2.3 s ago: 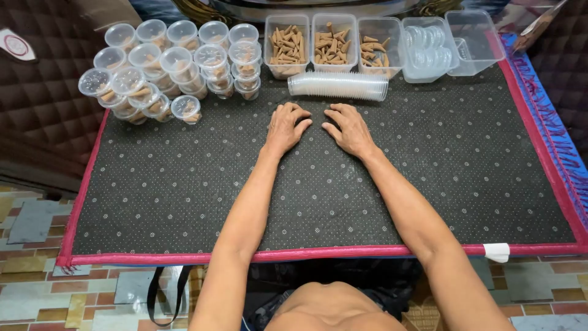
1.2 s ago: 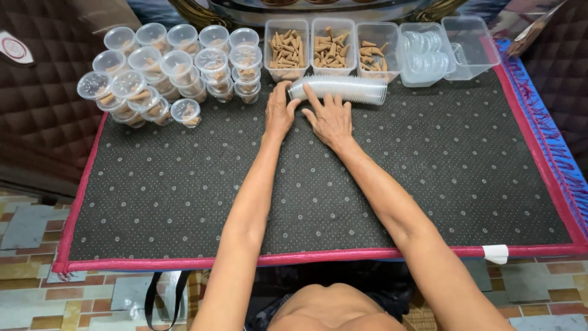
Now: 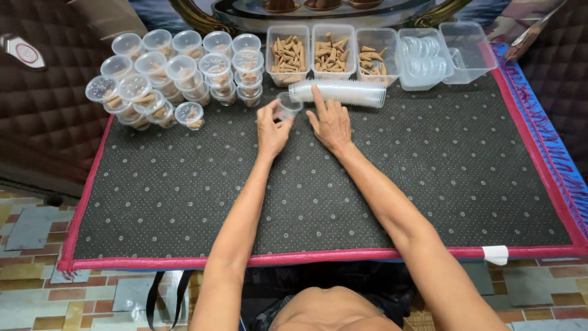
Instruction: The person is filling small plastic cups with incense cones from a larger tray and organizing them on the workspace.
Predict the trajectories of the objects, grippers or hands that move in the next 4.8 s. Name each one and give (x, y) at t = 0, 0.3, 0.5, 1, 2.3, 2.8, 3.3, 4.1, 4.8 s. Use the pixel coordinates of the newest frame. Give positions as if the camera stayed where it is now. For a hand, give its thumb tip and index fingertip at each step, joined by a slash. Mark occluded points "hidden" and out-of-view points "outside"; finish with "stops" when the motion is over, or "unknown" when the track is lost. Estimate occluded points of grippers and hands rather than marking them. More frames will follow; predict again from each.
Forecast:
small clear plastic cup: (288, 106) (314, 112) stops
left hand: (292, 119)/(279, 100) (310, 125)/(306, 103) (311, 126)/(309, 103) (321, 131)/(313, 107) stops
right hand: (308, 112)/(312, 86) (319, 127)/(325, 98) (325, 124)/(329, 99) (326, 126)/(331, 102) (369, 64)/(372, 53) (375, 75)/(369, 70) (370, 71)/(368, 66) (334, 119)/(332, 101) (322, 124)/(324, 113)

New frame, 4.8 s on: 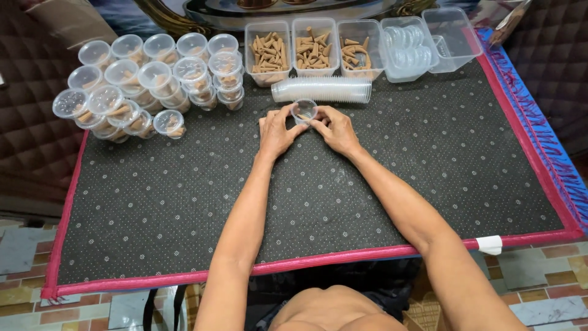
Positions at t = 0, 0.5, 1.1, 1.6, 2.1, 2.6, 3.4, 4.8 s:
brown incense cone: hidden hidden hidden (356, 44) (303, 98) (301, 110) hidden hidden
right hand: (310, 122)/(312, 110) (328, 102)/(325, 95) (346, 69)/(352, 61) (361, 46)/(355, 45) (309, 102)/(309, 94) (308, 119)/(309, 96) (303, 119)/(305, 103) (334, 44)/(330, 50)

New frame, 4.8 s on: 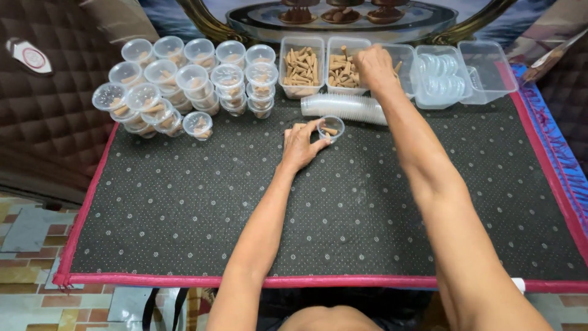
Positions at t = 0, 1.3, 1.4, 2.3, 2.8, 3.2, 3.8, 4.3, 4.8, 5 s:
small clear plastic cup: (331, 129) (327, 128) (327, 128) (304, 121) (306, 123) (307, 123) (308, 124) stops
left hand: (329, 143)/(324, 120) (327, 144)/(321, 118) (327, 145)/(321, 118) (308, 136)/(296, 116) (310, 137)/(298, 118) stops
right hand: (370, 67)/(366, 72) (333, 140)/(336, 125) (333, 139)/(335, 126) (329, 89)/(331, 77) (309, 84)/(297, 69) (315, 70)/(314, 72) (320, 77)/(316, 79) (302, 85)/(293, 87) (300, 89)/(293, 88) (300, 81)/(301, 78)

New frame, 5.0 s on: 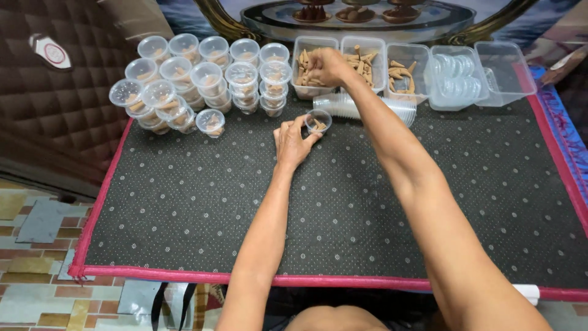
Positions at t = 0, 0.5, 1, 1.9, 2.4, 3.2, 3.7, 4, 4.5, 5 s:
small clear plastic cup: (318, 122) (336, 126) (342, 125) (342, 123) stops
brown incense cone: (306, 74) (340, 117) hidden hidden hidden hidden hidden hidden hidden hidden
left hand: (320, 136)/(309, 116) (336, 142)/(330, 120) (336, 138)/(333, 118) (336, 139)/(332, 117) (335, 139)/(332, 118) (336, 138)/(330, 116) (334, 140)/(329, 119) (334, 140)/(328, 118) (334, 140)/(329, 118) (333, 138)/(326, 112)
right hand: (309, 78)/(309, 74) (341, 116)/(345, 108) (349, 138)/(353, 116) (347, 137)/(350, 122) (346, 136)/(349, 122) (427, 75)/(426, 71) (440, 57)/(438, 51) (452, 57)/(448, 56) (470, 51)/(467, 52) (465, 58)/(459, 62)

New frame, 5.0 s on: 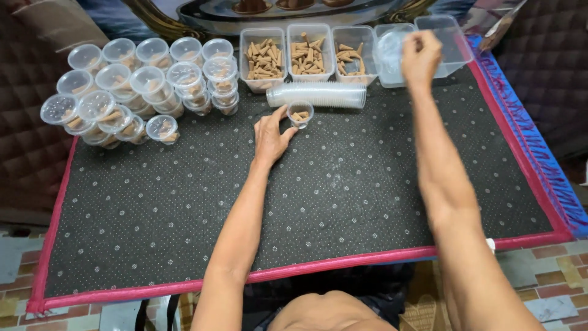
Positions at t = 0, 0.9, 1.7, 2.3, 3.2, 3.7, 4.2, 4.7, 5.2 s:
round clear plastic lid: (412, 45) (307, 118) (305, 120) (307, 124) (307, 119) (309, 124) (308, 122) (309, 118) (309, 124)
left hand: (297, 130)/(287, 104) (302, 120)/(305, 118) (298, 115)/(297, 113) (303, 118)/(303, 114) (304, 115)/(302, 114) (306, 119)/(304, 117) (306, 118)/(304, 116) (307, 119)/(305, 115) (308, 124)/(305, 120)
right hand: (412, 36)/(407, 40) (310, 119)/(307, 113) (315, 110)/(312, 107) (309, 116)/(305, 112) (315, 115)/(312, 113) (313, 116)/(310, 115) (312, 120)/(311, 115) (317, 113)/(316, 110) (312, 120)/(310, 114)

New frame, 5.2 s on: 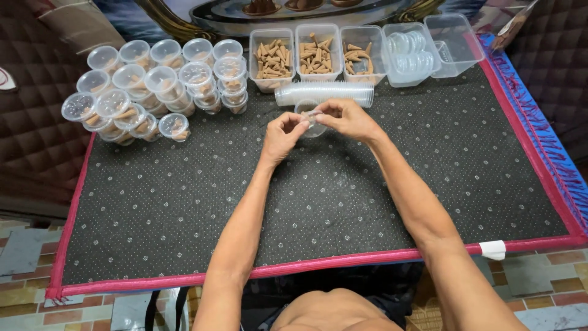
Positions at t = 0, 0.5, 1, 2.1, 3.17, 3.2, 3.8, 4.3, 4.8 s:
right hand: (315, 120)/(313, 113) (320, 114)/(318, 111) (319, 112)/(316, 110) (318, 112)/(317, 111) (319, 110)/(317, 106) (319, 111)/(317, 106) (317, 114)/(315, 109) (317, 116)/(317, 109) (319, 107)/(317, 105)

